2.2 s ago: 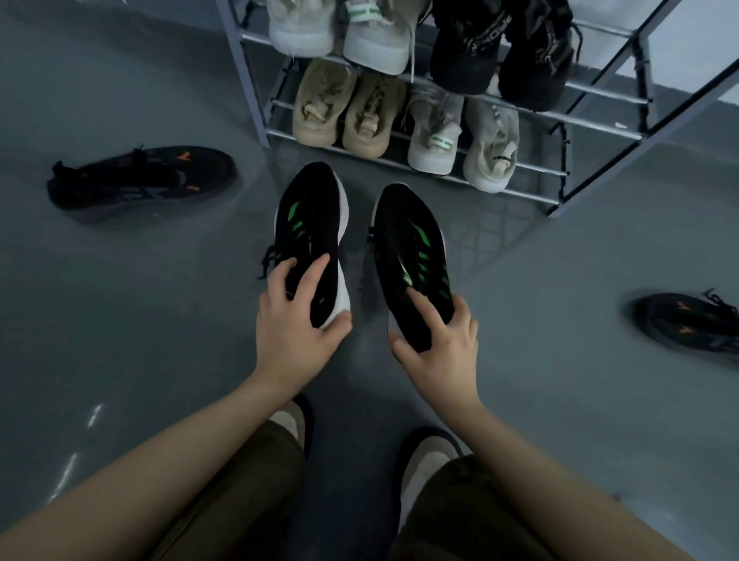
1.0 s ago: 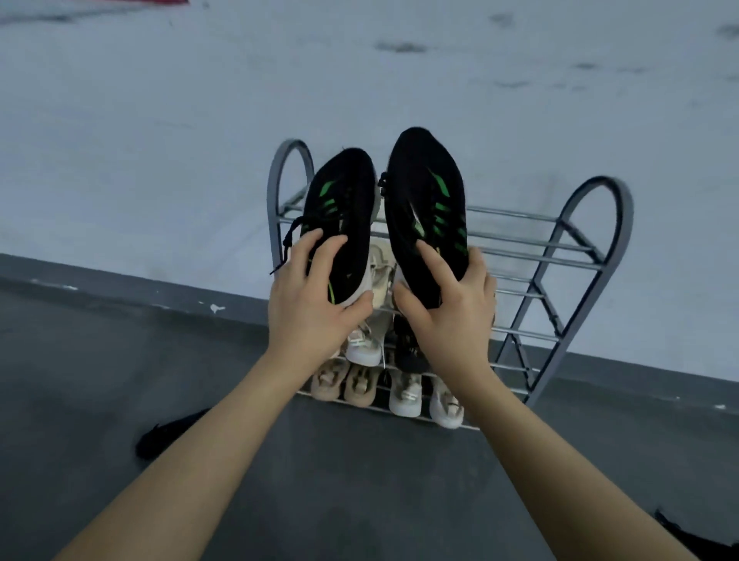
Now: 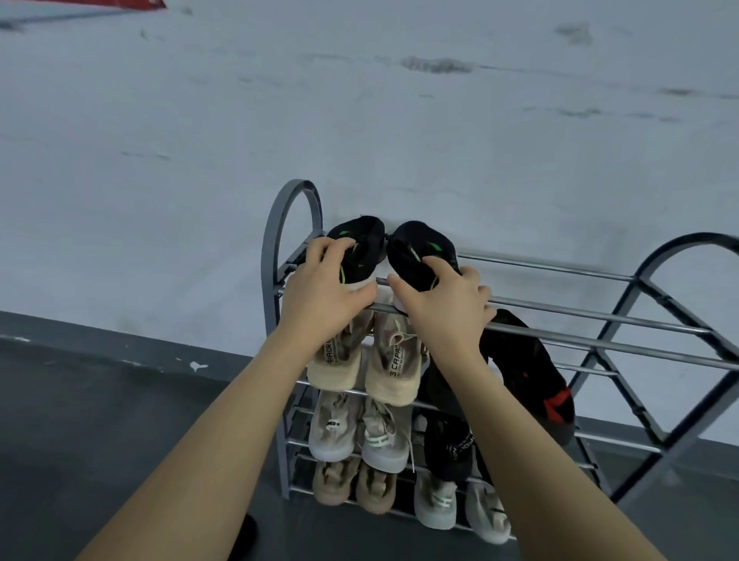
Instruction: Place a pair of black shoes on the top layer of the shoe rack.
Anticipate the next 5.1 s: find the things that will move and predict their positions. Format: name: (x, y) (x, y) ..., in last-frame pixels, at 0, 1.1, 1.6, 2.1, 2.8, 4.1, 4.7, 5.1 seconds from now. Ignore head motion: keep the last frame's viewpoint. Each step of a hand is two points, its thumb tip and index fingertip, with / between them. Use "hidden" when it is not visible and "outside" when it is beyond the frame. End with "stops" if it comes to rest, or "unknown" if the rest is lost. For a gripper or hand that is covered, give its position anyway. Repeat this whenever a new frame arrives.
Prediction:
black sneaker with green marks and white sole: (421, 254) (419, 271) stops
black shoe with orange marks: (242, 538) (242, 538) (242, 538) (242, 538) outside outside outside outside
left hand: (373, 281)/(350, 237) (256, 423)/(251, 375) outside/(175, 520) outside/(187, 529) outside outside outside outside
right hand: (395, 270)/(429, 252) (338, 422)/(344, 388) (231, 543)/(235, 496) outside/(234, 551) outside outside outside outside

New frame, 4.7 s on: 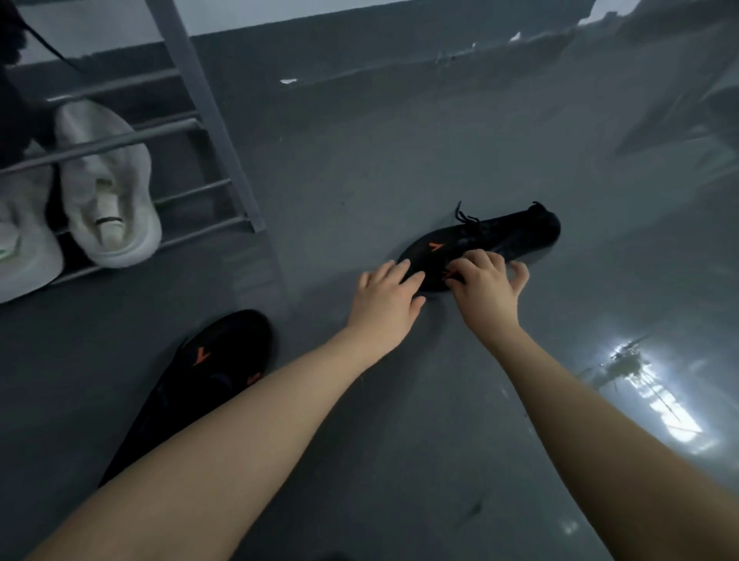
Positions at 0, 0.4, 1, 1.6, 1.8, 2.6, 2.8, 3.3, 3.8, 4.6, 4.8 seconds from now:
black shoe with orange marks: (191, 387) (191, 387) (191, 387) (198, 399) (174, 414) (173, 413) (171, 412) outside hidden hidden hidden
black shoe with orange marks: (480, 245) (458, 275) (368, 371) (360, 365) (321, 390) (283, 394) (277, 397) (233, 329) hidden hidden hidden
left hand: (419, 291)/(420, 265) (393, 313)/(394, 307) (263, 368)/(264, 331) (229, 417)/(196, 360) (199, 421)/(144, 380) (201, 505)/(151, 444) (190, 505)/(144, 444) unknown
right hand: (455, 276)/(453, 267) (431, 301)/(435, 304) (306, 381)/(311, 371) (327, 409)/(308, 343) (275, 399)/(304, 334) (267, 497)/(280, 411) (262, 490)/(277, 411) outside/(177, 427) unknown

